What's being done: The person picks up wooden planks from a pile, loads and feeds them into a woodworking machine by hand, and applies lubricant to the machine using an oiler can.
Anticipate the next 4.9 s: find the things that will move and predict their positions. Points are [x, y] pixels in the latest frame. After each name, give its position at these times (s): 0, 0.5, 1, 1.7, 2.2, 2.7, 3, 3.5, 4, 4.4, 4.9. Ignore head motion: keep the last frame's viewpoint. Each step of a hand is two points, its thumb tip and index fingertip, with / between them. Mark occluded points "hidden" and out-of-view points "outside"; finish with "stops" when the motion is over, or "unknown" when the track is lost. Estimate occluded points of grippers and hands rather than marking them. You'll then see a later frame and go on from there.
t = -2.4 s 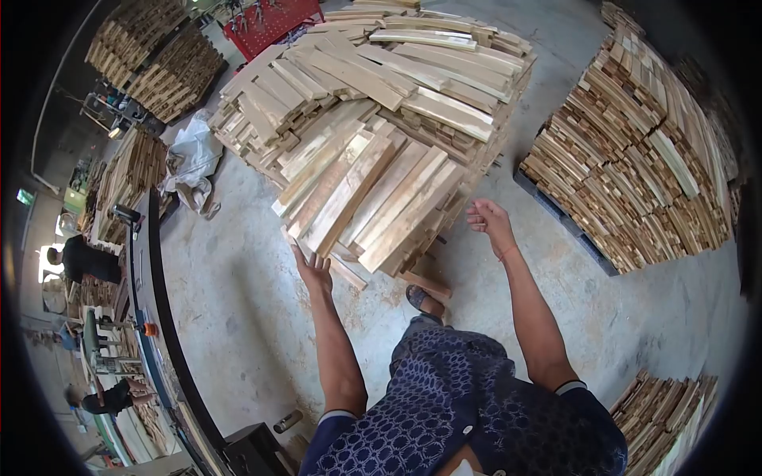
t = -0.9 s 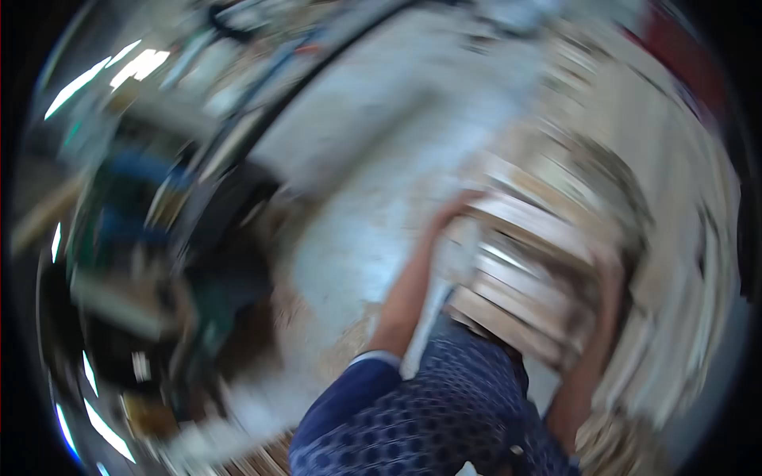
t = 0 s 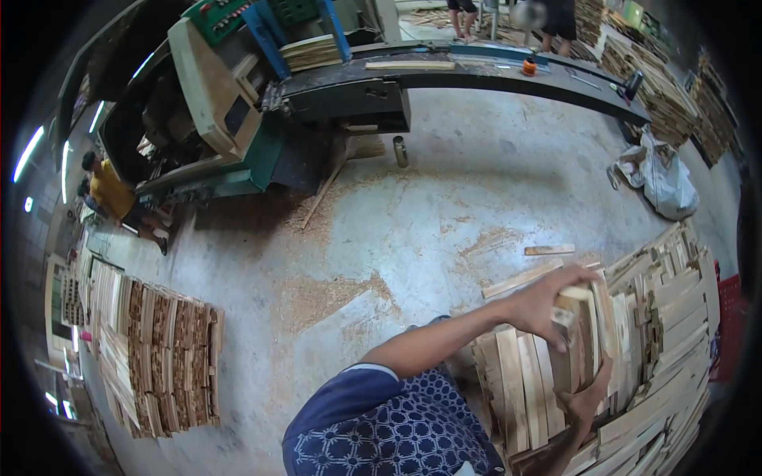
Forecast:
bunch of pale and brown wooden planks: [592, 333] [391, 218] [313, 137] [327, 75] [325, 73] [310, 43] [310, 42] [321, 41] [316, 47] [334, 40] [326, 43]
bunch of pale wooden planks: [571, 340] [379, 223] [306, 145] [323, 80] [318, 78] [305, 51] [304, 47] [312, 48] [307, 54] [296, 58] [296, 52]
left hand: [558, 349]/[592, 275] [386, 225]/[407, 225] [308, 135]/[320, 137] [316, 64]/[324, 72] [320, 60]/[319, 78] [299, 42]/[312, 44] [296, 41]/[312, 40] [313, 38]/[310, 45] [310, 43]/[302, 52] [290, 53]/[299, 54] [289, 48]/[306, 43]
right hand: [558, 392]/[600, 353] [378, 253]/[405, 209] [329, 153]/[340, 134] outside outside [322, 43]/[325, 35] [321, 45]/[331, 37] [322, 43]/[326, 44] [317, 48]/[320, 49] [330, 47]/[335, 41] [339, 44]/[339, 39]

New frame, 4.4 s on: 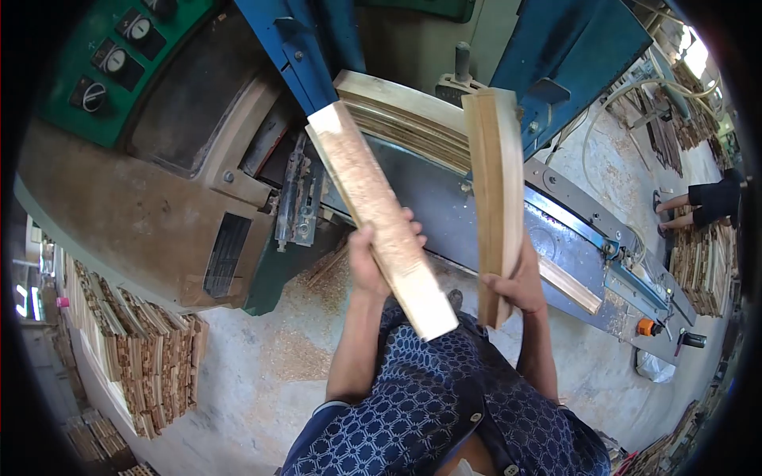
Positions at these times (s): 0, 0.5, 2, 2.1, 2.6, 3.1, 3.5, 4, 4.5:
bunch of pale and brown wooden planks: [497, 202] [480, 213] [431, 267] [433, 252] [448, 253] [415, 213] outside [432, 95] [432, 95]
bunch of pale wooden planks: [381, 220] [389, 229] [441, 199] [441, 199] [441, 199] [441, 199] [441, 199] [451, 209] [419, 230]
left hand: [370, 226]/[393, 197] [371, 202]/[431, 202] [400, 247]/[420, 240] [374, 244]/[410, 236] [302, 270]/[394, 255] [385, 228]/[368, 182] outside [395, 121]/[390, 158] [425, 239]/[422, 206]
right hand: [483, 278]/[499, 223] [507, 306]/[516, 247] [497, 256]/[499, 209] [515, 258]/[525, 210] [520, 266]/[535, 220] [508, 260]/[517, 189] [508, 254]/[510, 212] [481, 246]/[500, 219] [456, 246]/[453, 221]

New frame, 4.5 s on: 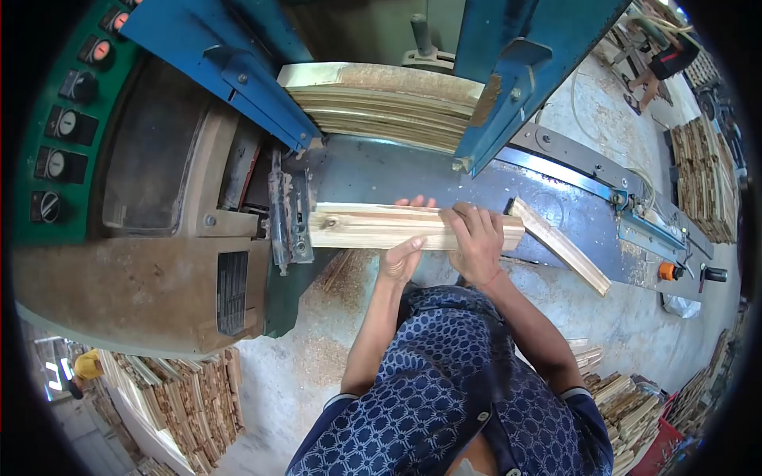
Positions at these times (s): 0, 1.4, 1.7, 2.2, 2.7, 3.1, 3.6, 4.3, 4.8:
bunch of pale wooden planks: [414, 228] [355, 2] outside [374, 68] stops
single pale wooden plank: [560, 245] [561, 247] [559, 246] [503, 241] [416, 191] [400, 182] [393, 170] [403, 174] [388, 167]
left hand: [423, 238]/[412, 201] outside outside [374, 128]/[372, 148] [408, 198]/[377, 179] [389, 183]/[364, 167] [401, 185]/[376, 175] [401, 181]/[370, 174] [386, 170]/[359, 167]
right hand: [457, 237]/[448, 213] [556, 268]/[577, 238] [558, 278]/[579, 245] [518, 266]/[525, 241] [466, 254]/[455, 216] [444, 238]/[435, 210] [437, 216]/[433, 197] [446, 221]/[446, 194] [428, 212]/[428, 184]

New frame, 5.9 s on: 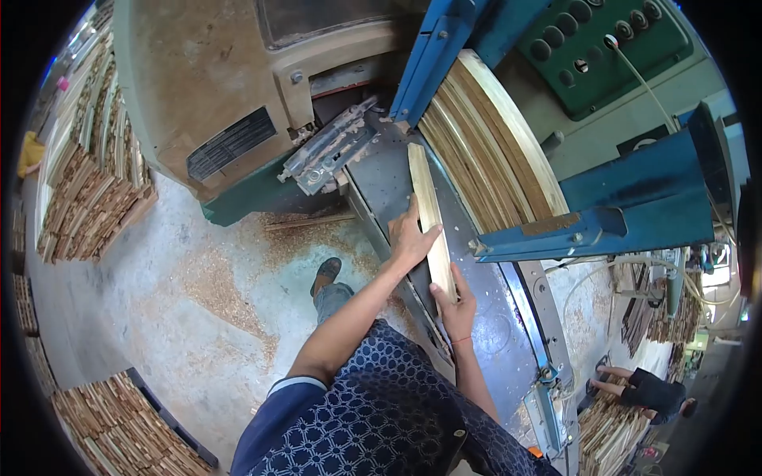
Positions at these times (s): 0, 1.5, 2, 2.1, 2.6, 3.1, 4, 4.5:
single pale wooden plank: [431, 224] [422, 206] [427, 200] [426, 199] [430, 196] [414, 253] [405, 244] [410, 238]
left hand: [439, 228]/[411, 195] [431, 194]/[414, 172] [430, 180]/[423, 161] [429, 177]/[422, 158] [430, 184]/[418, 163] [415, 246]/[389, 216] [406, 242]/[398, 218] [406, 239]/[400, 225]
right hand: [434, 286]/[454, 266] [406, 266]/[438, 250] [411, 256]/[436, 235] [411, 253]/[435, 232] [423, 257]/[444, 233] [454, 310]/[472, 284] unknown

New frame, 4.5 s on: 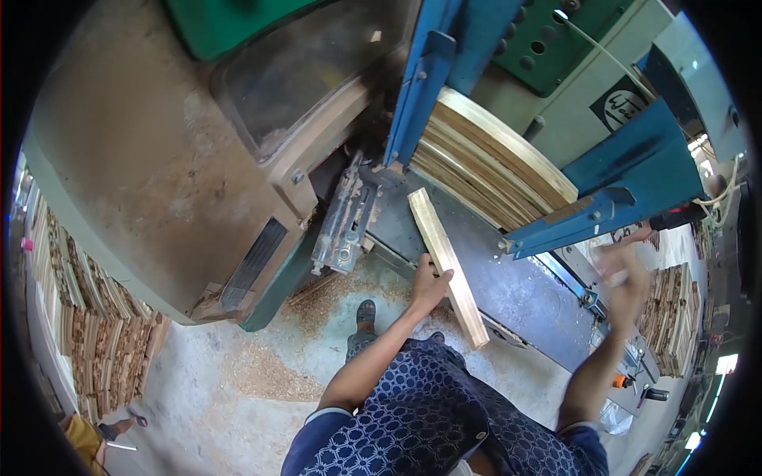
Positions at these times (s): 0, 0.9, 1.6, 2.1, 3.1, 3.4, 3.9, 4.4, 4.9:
single pale wooden plank: [449, 267] [470, 270] [540, 315] [561, 332] stops
orange oiler can: [621, 381] [621, 381] [621, 381] [621, 381] [599, 375] [488, 328] [377, 201] [374, 184] [375, 184]
left hand: [451, 272]/[439, 261] [444, 272]/[443, 263] [501, 308]/[511, 288] [523, 326]/[540, 314] [550, 364]/[564, 333] [482, 351]/[484, 309] [343, 337]/[334, 322] [309, 352]/[307, 345] [307, 355]/[307, 346]
right hand: [605, 255]/[606, 244] [494, 309]/[508, 286] [547, 361]/[554, 355] [566, 373]/[567, 370] [617, 365]/[611, 358] [486, 323]/[488, 300] [369, 187]/[371, 176] [367, 166]/[375, 165] [368, 166]/[376, 167]

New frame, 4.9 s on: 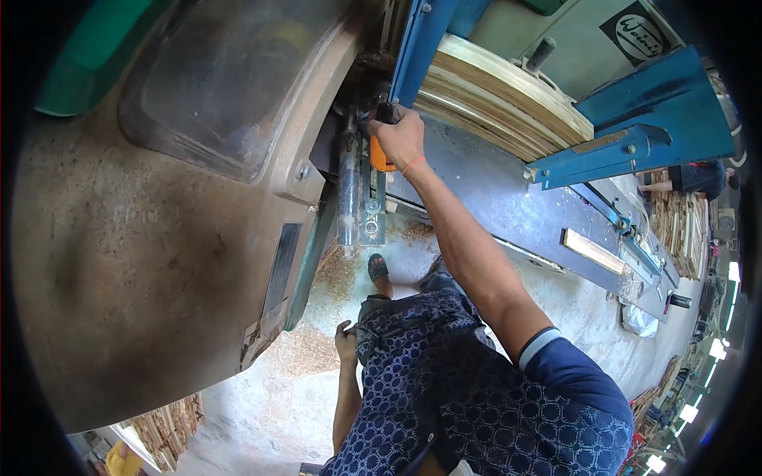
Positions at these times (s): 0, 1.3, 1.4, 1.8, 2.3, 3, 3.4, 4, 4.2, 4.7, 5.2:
orange oiler can: [383, 142] [391, 162] [392, 160] [387, 152] [384, 152] [376, 153] [463, 206] [539, 246] [536, 244] [550, 254] [614, 295]
left hand: [353, 331]/[350, 321] [356, 332]/[353, 323] [356, 331]/[353, 322] [357, 335]/[354, 324] [360, 326]/[355, 319] [358, 328]/[353, 320] [352, 330]/[351, 319] [361, 315]/[361, 312] [360, 317]/[360, 315] [361, 317]/[362, 317] [379, 306]/[380, 307]
right hand: [372, 124]/[380, 122] [379, 145]/[387, 127] [378, 143]/[385, 126] [375, 132]/[382, 124] [374, 132]/[381, 124] [364, 139]/[374, 125] [456, 201]/[465, 176] [531, 242]/[542, 224] [528, 240]/[539, 219] [548, 251]/[557, 238] [618, 287]/[622, 289]

